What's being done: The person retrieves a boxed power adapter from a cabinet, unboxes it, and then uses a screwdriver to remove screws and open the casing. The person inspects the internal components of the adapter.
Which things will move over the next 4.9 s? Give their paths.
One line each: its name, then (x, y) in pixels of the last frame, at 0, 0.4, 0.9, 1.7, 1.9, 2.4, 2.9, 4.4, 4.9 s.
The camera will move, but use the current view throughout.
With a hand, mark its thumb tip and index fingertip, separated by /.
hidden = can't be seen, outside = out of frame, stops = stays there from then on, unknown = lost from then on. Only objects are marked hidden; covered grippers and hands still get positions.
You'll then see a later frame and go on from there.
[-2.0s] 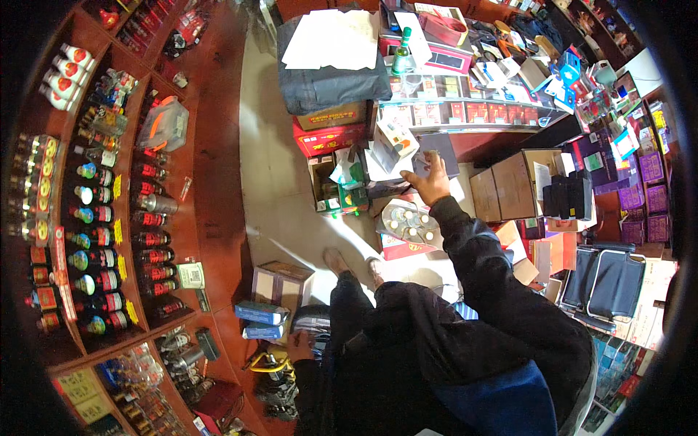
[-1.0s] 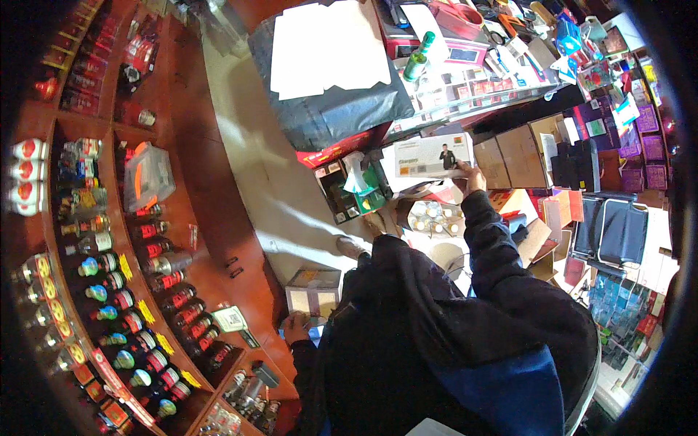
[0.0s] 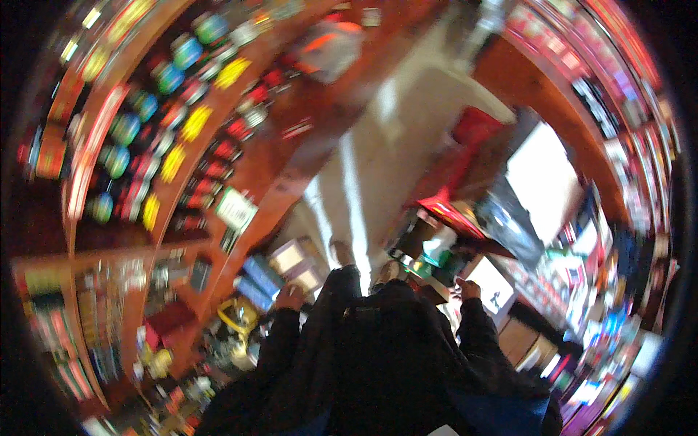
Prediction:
red-brown wooden cabinet door: (260, 227) (260, 227) (260, 227) (260, 227) (260, 227) (267, 219) (275, 242) (283, 252) (275, 250)
red-brown wooden cabinet door: (300, 172) (300, 172) (300, 172) (300, 172) (300, 172) (300, 172) (300, 172) (304, 201) (306, 194)
left hand: (296, 286)/(294, 284) (275, 303)/(276, 302) (336, 325)/(335, 325) (357, 252)/(357, 255) (361, 215)/(361, 217) (349, 189)/(349, 191) (320, 209)/(318, 213) (324, 255)/(326, 254) (326, 245)/(329, 252)
right hand: (456, 277)/(457, 280) (417, 207)/(420, 211) (321, 158)/(324, 154) (308, 169)/(298, 171) (303, 179)/(289, 185) (307, 187)/(298, 187) (333, 249)/(330, 248) (328, 184)/(319, 182) (342, 180)/(342, 176)

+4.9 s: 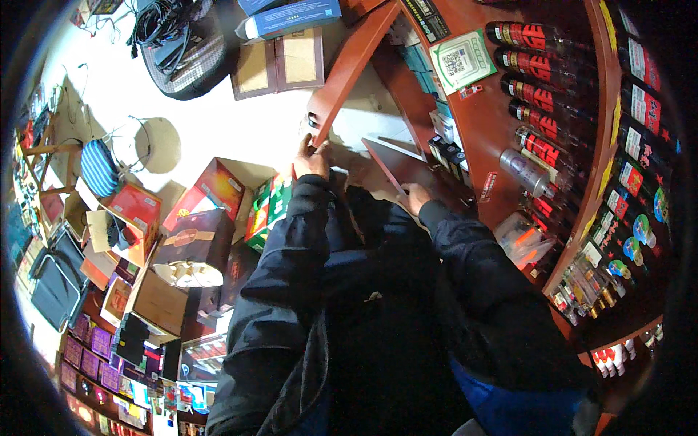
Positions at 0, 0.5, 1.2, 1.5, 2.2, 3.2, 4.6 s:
white charger box: hidden hidden hidden hidden (456, 84) (456, 84) (399, 83)
red-brown wooden cabinet door: (351, 65) (339, 72) (332, 61) (353, 58) (347, 57) (335, 60) (340, 47)
red-brown wooden cabinet door: (420, 177) (414, 198) (420, 214) (448, 217) stops
left hand: (325, 142)/(310, 133) (313, 144)/(288, 125) (315, 125)/(312, 104) (329, 130)/(322, 103) (332, 134)/(333, 75) (332, 118)/(327, 70) (408, 96)/(407, 84)
right hand: (398, 194)/(400, 190) (386, 229)/(386, 228) (398, 255)/(400, 252) (422, 206)/(425, 204) (390, 93)/(399, 81) (440, 92)/(439, 85) (396, 126)/(381, 117)

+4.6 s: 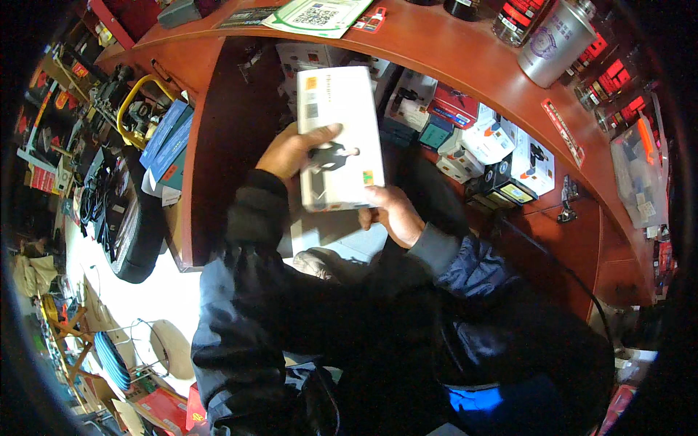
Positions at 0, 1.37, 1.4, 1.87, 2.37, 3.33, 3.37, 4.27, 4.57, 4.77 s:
white charger box: (339, 137) (338, 186) (338, 186) (323, 185) (320, 178) (332, 173) (333, 175) (340, 180) (340, 188) (338, 182)
white charger box: (491, 134) (491, 134) (491, 134) (491, 134) (491, 134) (489, 126) (489, 125) (499, 115) (474, 117) (410, 140)
left hand: (338, 124)/(338, 123) (312, 162)/(323, 176) (311, 163)/(323, 175) (304, 163)/(315, 168) (299, 160)/(307, 161) (309, 161)/(317, 158) (310, 161)/(319, 158) (321, 169)/(322, 164) (328, 178)/(322, 173) (325, 175)/(326, 176)
right hand: (372, 187)/(352, 196) (366, 164)/(340, 170) (366, 164)/(340, 170) (354, 165)/(337, 169) (400, 144)/(390, 146) (511, 128)/(501, 129) (512, 126)/(501, 127) (521, 115)/(506, 108) (506, 141)/(486, 134) (457, 166)/(436, 162)

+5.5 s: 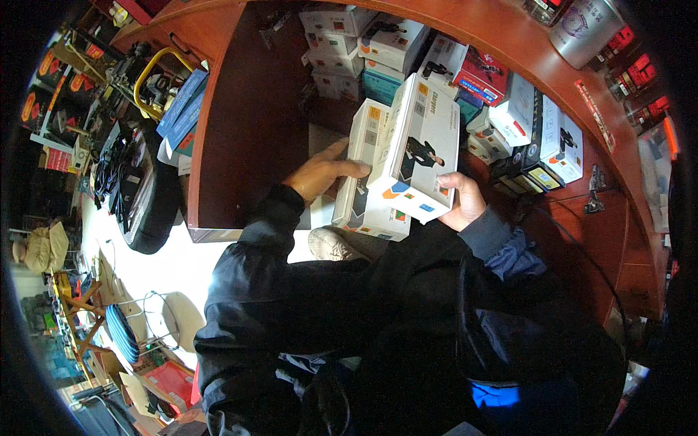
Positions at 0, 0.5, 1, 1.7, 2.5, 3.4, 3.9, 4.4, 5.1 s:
white charger box: (365, 174) (358, 169) (339, 188) (361, 223) (365, 229) (361, 229) (358, 224) (359, 223) (363, 217)
white charger box: (418, 147) (411, 155) (385, 155) (375, 153) (383, 172) (391, 169) (385, 168) (385, 167) (377, 169)
left hand: (364, 169)/(354, 145) (368, 165)/(355, 141) (372, 150)/(369, 143) (349, 132)/(362, 142) (371, 147)/(386, 162) (364, 153)/(367, 161) (372, 149)/(385, 159) (374, 149)/(386, 158) (380, 145)/(393, 149)
right hand: (443, 178)/(422, 163) (438, 184)/(418, 173) (402, 186)/(385, 174) (419, 140)/(389, 141) (420, 155)/(391, 162) (415, 158)/(390, 160) (421, 155)/(391, 159) (421, 156)/(393, 158) (428, 153)/(395, 155)

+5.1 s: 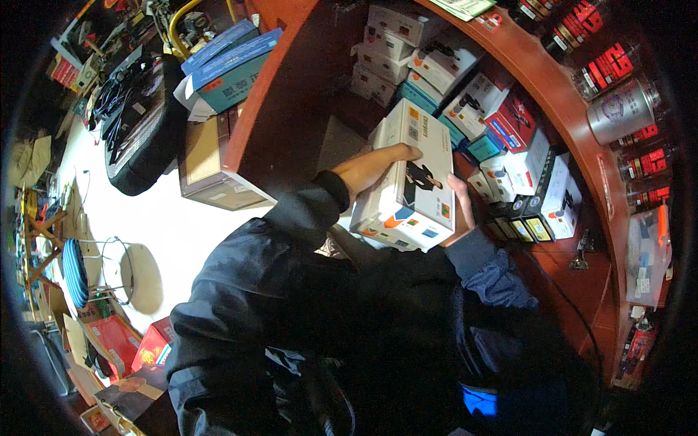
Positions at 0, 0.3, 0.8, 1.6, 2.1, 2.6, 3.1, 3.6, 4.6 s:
white charger box: (373, 218) (372, 217) (367, 217) (367, 218) (366, 217) (367, 219) (366, 220) (363, 204) (22, 181)
white charger box: (417, 174) (418, 172) (414, 183) (418, 182) (417, 182) (417, 183) (418, 184) (415, 183) (140, 96)
white charger box: (446, 60) (446, 60) (443, 62) (470, 70) (472, 70) (470, 71) (467, 70) (450, 65) (450, 73)
left hand: (418, 153)/(421, 162) (418, 153)/(419, 159) (414, 165)/(415, 165) (418, 168)/(415, 167) (414, 169)/(410, 167) (416, 170)/(410, 169) (416, 170)/(412, 167) (415, 169)/(405, 165) (191, 102)/(226, 94)
right hand: (453, 175)/(418, 168) (454, 173)/(421, 166) (457, 67)/(452, 81) (498, 74)/(479, 84) (498, 73)/(481, 85) (495, 73)/(477, 84) (490, 71)/(472, 82) (467, 67)/(452, 79) (425, 145)/(417, 147)

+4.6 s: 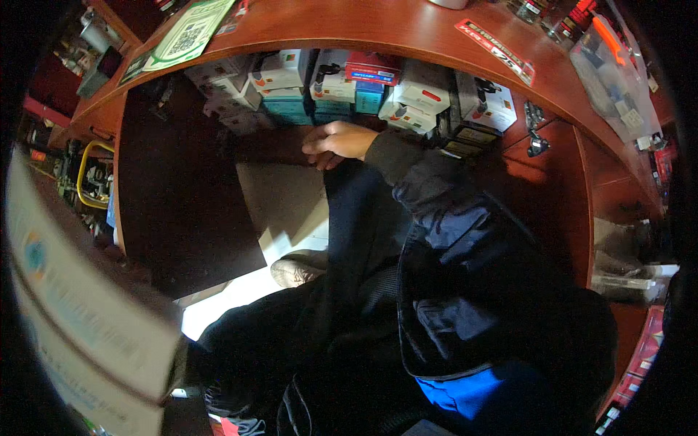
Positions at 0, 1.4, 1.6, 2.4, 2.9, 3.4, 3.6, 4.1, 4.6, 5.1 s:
white charger box: (71, 376) (126, 267) (134, 292) (137, 403) (133, 408) (94, 414) (107, 433) hidden hidden hidden
white charger box: (87, 294) (129, 309) (139, 343) outside outside hidden hidden hidden hidden hidden
red-brown wooden cabinet door: (183, 185) (179, 188) (204, 167) (210, 131) (210, 131) (210, 131) (210, 131) hidden hidden hidden
red-brown wooden cabinet door: (534, 196) (534, 196) (534, 196) (534, 196) (505, 204) (357, 117) (284, 98) hidden hidden hidden
left hand: (108, 281)/(128, 246) (142, 351)/(129, 311) (146, 390)/(146, 349) unknown
right hand: (303, 148)/(303, 152) (152, 225)/(155, 219) (195, 218)/(203, 214) (554, 218)/(566, 213) (528, 227)/(539, 226) (301, 199)/(316, 201) (132, 229)/(149, 226) unknown

